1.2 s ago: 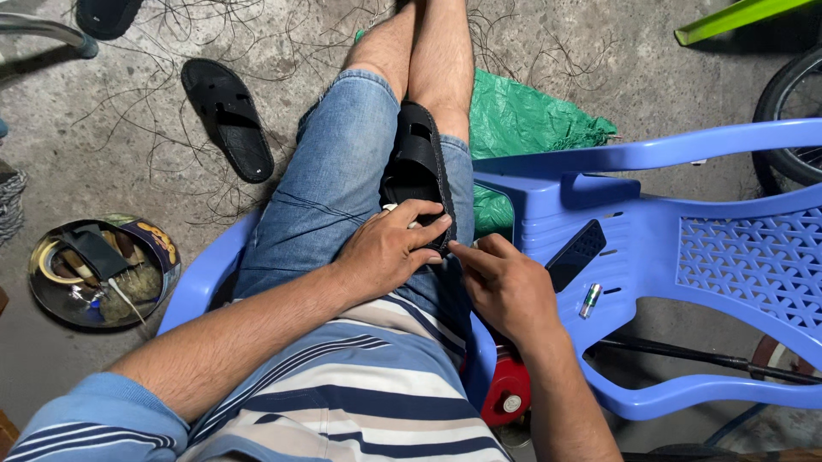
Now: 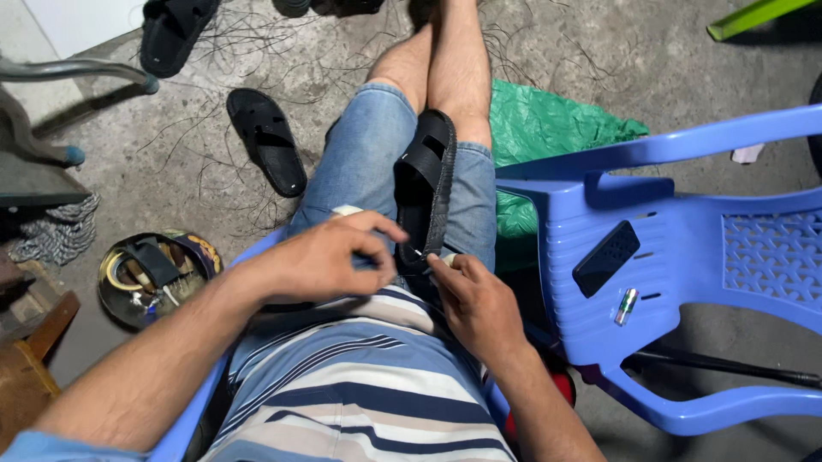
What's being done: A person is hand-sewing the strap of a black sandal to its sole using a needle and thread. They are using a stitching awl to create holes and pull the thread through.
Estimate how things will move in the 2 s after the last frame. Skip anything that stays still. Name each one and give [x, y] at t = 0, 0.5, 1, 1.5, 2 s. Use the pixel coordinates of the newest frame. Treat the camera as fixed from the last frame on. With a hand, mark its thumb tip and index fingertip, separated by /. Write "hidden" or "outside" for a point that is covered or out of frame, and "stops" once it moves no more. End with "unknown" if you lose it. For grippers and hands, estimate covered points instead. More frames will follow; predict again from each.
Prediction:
stitching awl: [442, 258] [455, 251] [480, 288] [467, 256] hidden
thin dark sewing thread: hidden hidden [440, 262] [447, 257] [470, 247]
left hand: [387, 284]/[387, 282] [414, 251]/[423, 228] [423, 251]/[451, 240] [402, 273]/[419, 223] [402, 239]/[414, 234]
right hand: [443, 285]/[430, 269] [448, 275]/[440, 256] [480, 303]/[472, 259] [457, 270]/[451, 268] [558, 243]/[571, 250]

